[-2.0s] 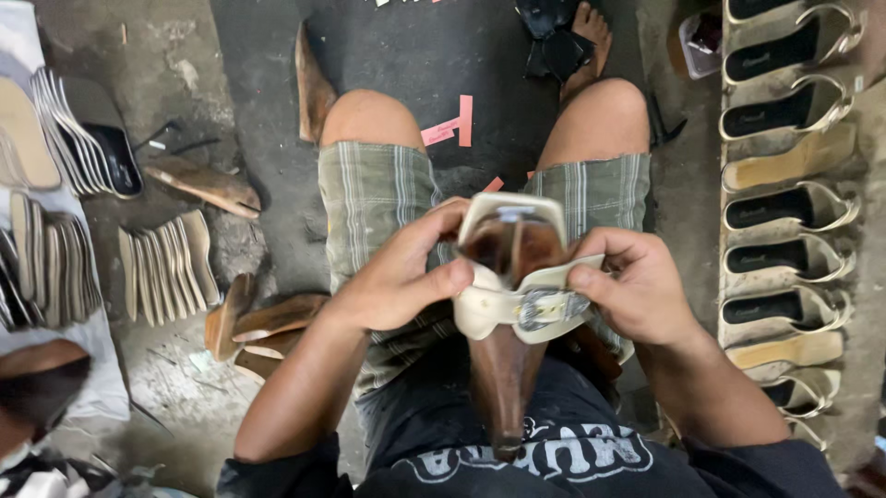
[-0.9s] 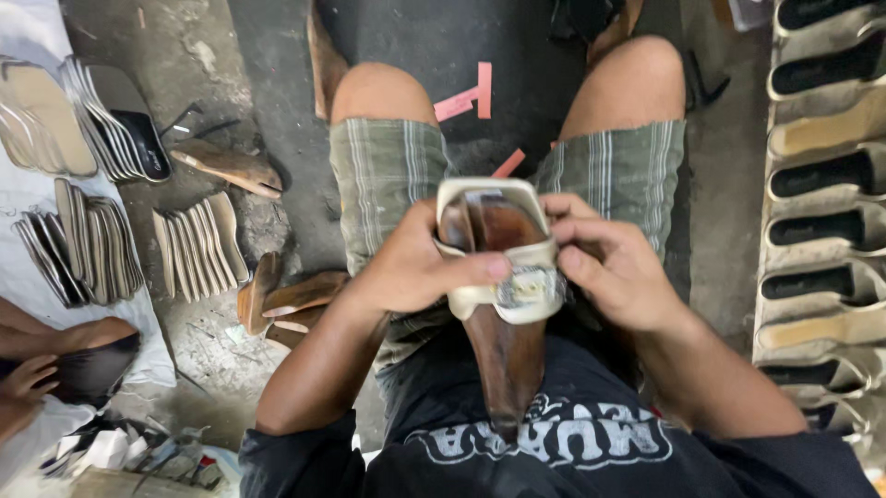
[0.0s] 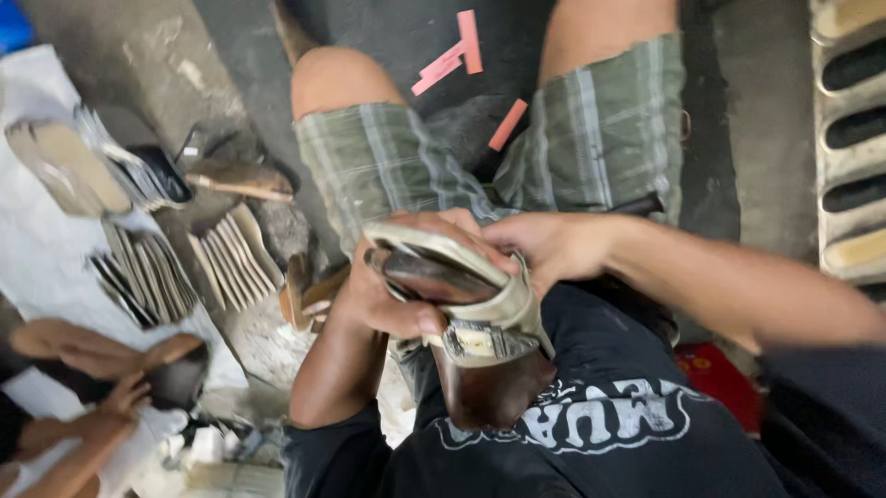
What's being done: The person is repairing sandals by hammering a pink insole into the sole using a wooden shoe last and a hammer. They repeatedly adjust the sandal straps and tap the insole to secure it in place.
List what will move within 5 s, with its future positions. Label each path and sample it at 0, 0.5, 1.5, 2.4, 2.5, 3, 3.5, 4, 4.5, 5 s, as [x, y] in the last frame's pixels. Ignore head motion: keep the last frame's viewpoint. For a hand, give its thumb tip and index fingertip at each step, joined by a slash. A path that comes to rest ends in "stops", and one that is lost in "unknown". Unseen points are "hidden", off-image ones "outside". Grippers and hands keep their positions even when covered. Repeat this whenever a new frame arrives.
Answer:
brown wooden shoe last: [478, 346] [562, 295] [574, 309] hidden hidden hidden [484, 144] [476, 123] [468, 102] [460, 79]
cream sandal with buckle strap: [471, 304] [524, 235] [554, 231] [548, 221] [541, 221] [507, 100] [494, 83] [490, 91] [492, 87] [488, 106]
wooden-handled cobbler's hammer: [634, 208] [634, 208] [634, 208] [634, 208] [634, 208] [634, 208] [598, 236] [715, 227] [665, 232] [631, 124]
left hand: [437, 321]/[480, 248] [479, 202]/[450, 149] [562, 275]/[578, 224] [524, 232]/[507, 158] [535, 229]/[501, 161] [390, 162]/[351, 96] [430, 101]/[359, 61] [411, 106]/[353, 77] [410, 109]/[355, 83] [414, 131]/[366, 107]
right hand: [526, 311]/[477, 272] [548, 106]/[525, 116] [685, 153]/[591, 86] [569, 207]/[564, 160] [565, 210]/[562, 158] [597, 187]/[605, 157] [626, 270]/[632, 244] [678, 258]/[654, 211] [595, 212]/[588, 180] [632, 149]/[600, 141]

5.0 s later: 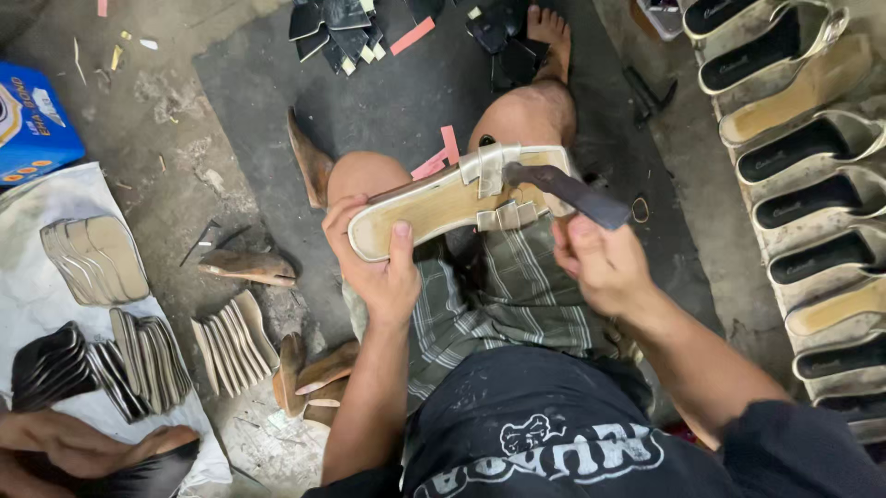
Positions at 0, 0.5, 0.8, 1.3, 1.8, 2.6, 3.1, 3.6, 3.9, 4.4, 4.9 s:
brown wooden shoe last: [436, 180] hidden hidden hidden hidden [405, 232] [421, 201] [443, 152] [433, 160] [438, 160] hidden
cream sandal with buckle strap: [460, 198] [461, 203] [465, 200] [464, 205] [418, 200] [425, 271] [470, 212] [481, 176] [477, 188] stops
wooden-handled cobbler's hammer: [574, 205] [599, 260] [554, 233] [653, 239] [562, 287] [578, 286] [588, 285] [588, 285] [588, 285] [591, 282] [626, 287]
pink insole strip: [448, 144] [448, 144] [448, 144] [448, 144] [448, 144] [474, 154] [502, 155] [564, 159] [491, 187] [490, 189] [495, 183]
left hand: [403, 220]/[364, 204] [403, 225]/[363, 209] [408, 223]/[371, 207] [402, 226]/[364, 210] [349, 212]/[314, 190] [337, 234]/[334, 219] [413, 224]/[369, 209] [419, 184]/[386, 159] [443, 190]/[385, 171] [438, 188]/[383, 173] [438, 190]/[388, 179]
right hand: [577, 224]/[555, 219] [585, 267]/[566, 271] [560, 255]/[549, 259] [645, 255]/[599, 250] [609, 290]/[600, 281] [564, 139]/[565, 145] [597, 152]/[591, 155] [627, 151]/[624, 142] [542, 170]/[536, 159] [599, 304]/[601, 271] [553, 245]/[543, 244]

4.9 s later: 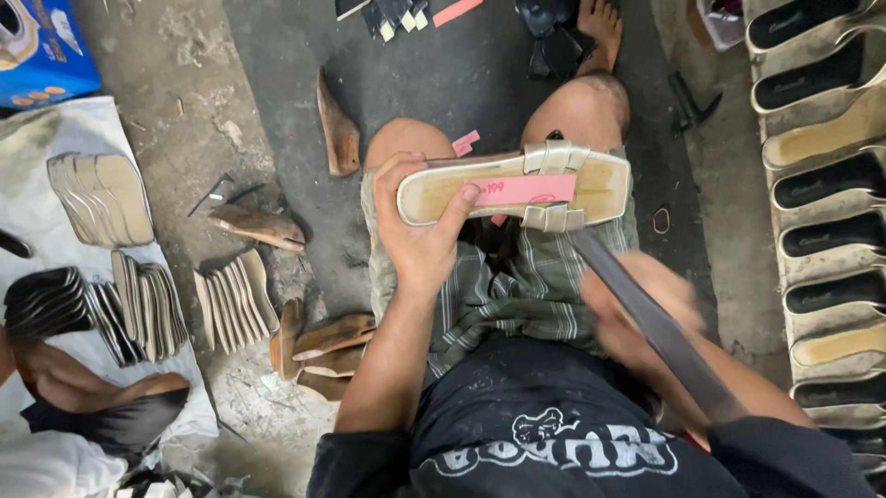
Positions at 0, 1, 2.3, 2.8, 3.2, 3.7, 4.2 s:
brown wooden shoe last: hidden hidden [484, 357] [547, 361] stops
cream sandal with buckle strap: [512, 190] [501, 186] [382, 186] outside outside outside hidden
wooden-handled cobbler's hammer: [648, 318] [616, 283] [631, 344] stops
pink insole strip: [521, 190] [497, 188] hidden hidden hidden hidden hidden
left hand: [469, 189]/[421, 170] [450, 182]/[404, 162] [262, 177]/[359, 100] [548, 192]/[539, 121] [467, 162]/[465, 136] [465, 176]/[461, 152] [573, 291]/[577, 195]
right hand: [578, 263]/[568, 261] [609, 286]/[617, 285] [528, 400]/[512, 350] [830, 366]/outside unknown

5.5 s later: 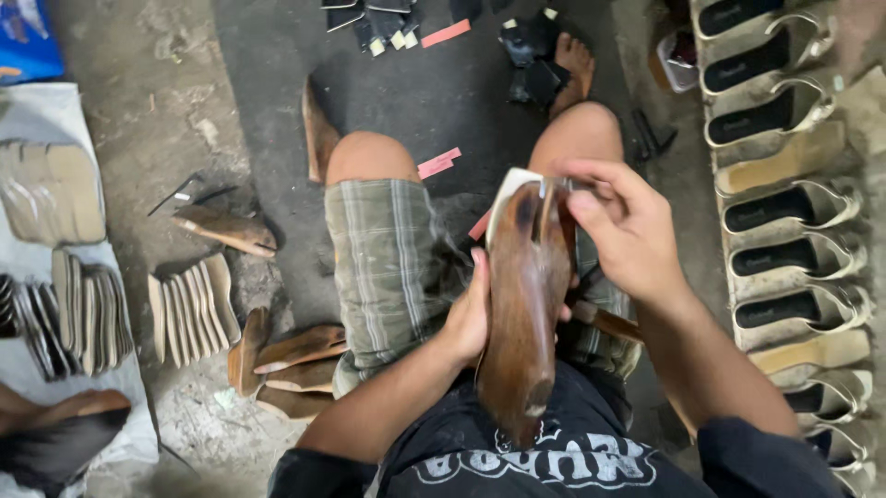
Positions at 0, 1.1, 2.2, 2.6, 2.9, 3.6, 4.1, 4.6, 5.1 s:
brown wooden shoe last: [523, 304] [493, 259] [517, 291] [523, 315] [542, 314] [544, 323] [544, 318] [542, 325] [564, 327]
cream-edged sandal sole: [501, 228] [477, 155] [489, 187] [479, 228] [499, 230] [548, 205] [550, 197] [534, 205] [546, 205]
cream strap with silver buckle: hidden hidden [751, 169] [652, 251] [667, 209] [539, 278] [541, 284] [533, 291] [554, 287]
left hand: [468, 247]/[546, 251] [488, 195]/[474, 182] [512, 241]/[500, 206] [518, 272]/[501, 209] [538, 270]/[531, 208] [529, 278]/[538, 211] [523, 277]/[530, 204] [503, 275]/[499, 223] [494, 251]/[498, 255]
right hand: [576, 206]/[567, 178] [549, 88]/[557, 73] [699, 117]/[708, 104] [643, 234]/[652, 189] [666, 243]/[672, 194] [610, 253]/[596, 227] [600, 251]/[594, 254] [600, 254]/[595, 254] [634, 254]/[627, 252]

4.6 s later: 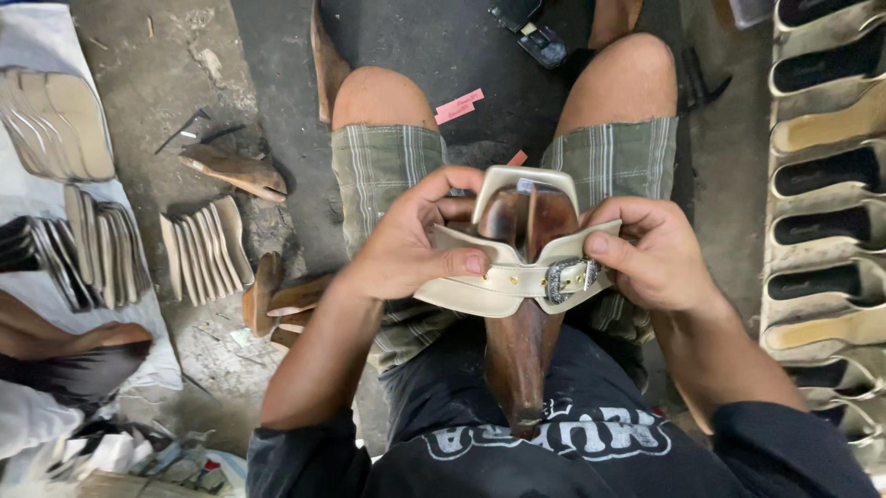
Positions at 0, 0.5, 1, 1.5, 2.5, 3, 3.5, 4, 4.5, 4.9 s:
brown wooden shoe last: [526, 313] [540, 319] [520, 329] [501, 320] [500, 315] [497, 315] [468, 308] [491, 363] [562, 325] [578, 328]
cream-edged sandal sole: [526, 180] [556, 176] [521, 192] [500, 187] [491, 186] [489, 187] [436, 187] [478, 271] [522, 292] [536, 307]
cream strap with silver buckle: [518, 277] [542, 274] [522, 290] [516, 281] [507, 275] [501, 276] [469, 267] [511, 358] [555, 280] [583, 273]
left hand: [483, 260]/[484, 198] [475, 231]/[480, 235] [466, 238]/[456, 228] [464, 249]/[474, 221] [512, 268]/[507, 180] [509, 262]/[505, 181] [444, 256]/[458, 221] [467, 345]/[501, 277] [528, 226]/[520, 188] [533, 282]/[532, 287]
right hand: [598, 238]/[592, 238] [637, 241]/[629, 238] [597, 250]/[593, 249] [564, 248]/[561, 252] [582, 243]/[541, 232] [533, 278]/[519, 250] [532, 262]/[510, 264] [523, 329]/[466, 307] [589, 154]/[562, 182] [636, 172]/[633, 201]

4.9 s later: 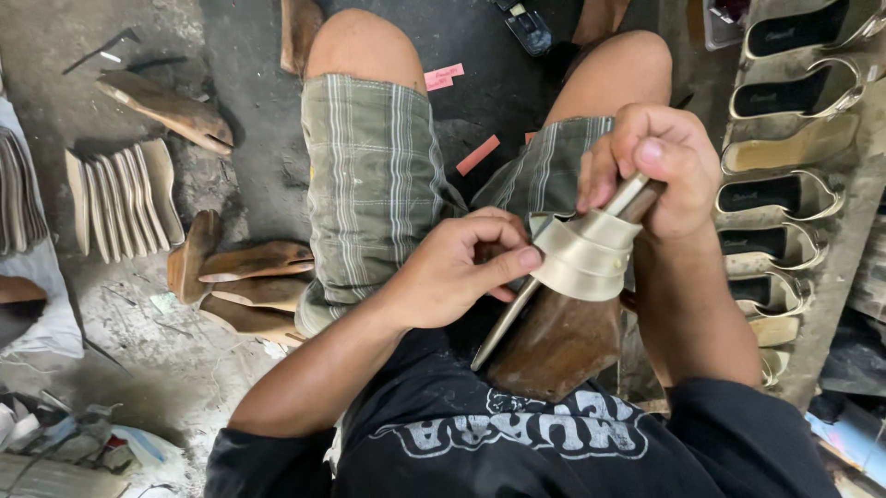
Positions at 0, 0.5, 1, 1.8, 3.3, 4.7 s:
brown wooden shoe last: [574, 311] [581, 335] hidden hidden hidden hidden
wooden-handled cobbler's hammer: hidden hidden hidden hidden [641, 253] [606, 213]
cream-edged sandal sole: [533, 288] [575, 264] [531, 213] [534, 222] [534, 124] [532, 139]
cream strap with silver buckle: [584, 256] [619, 272] [499, 221] [507, 214] [578, 119] [568, 129]
left hand: [534, 262]/[528, 268] [573, 309]/[598, 270] [555, 251]/[547, 218] [538, 232]/[519, 178] [475, 114]/[447, 88] [469, 129]/[442, 100]
right hand: [653, 157]/[639, 188] [755, 134]/[640, 135] [566, 213]/[562, 176] [573, 203]/[563, 195] [621, 267]/[592, 266] [616, 225]/[598, 226]

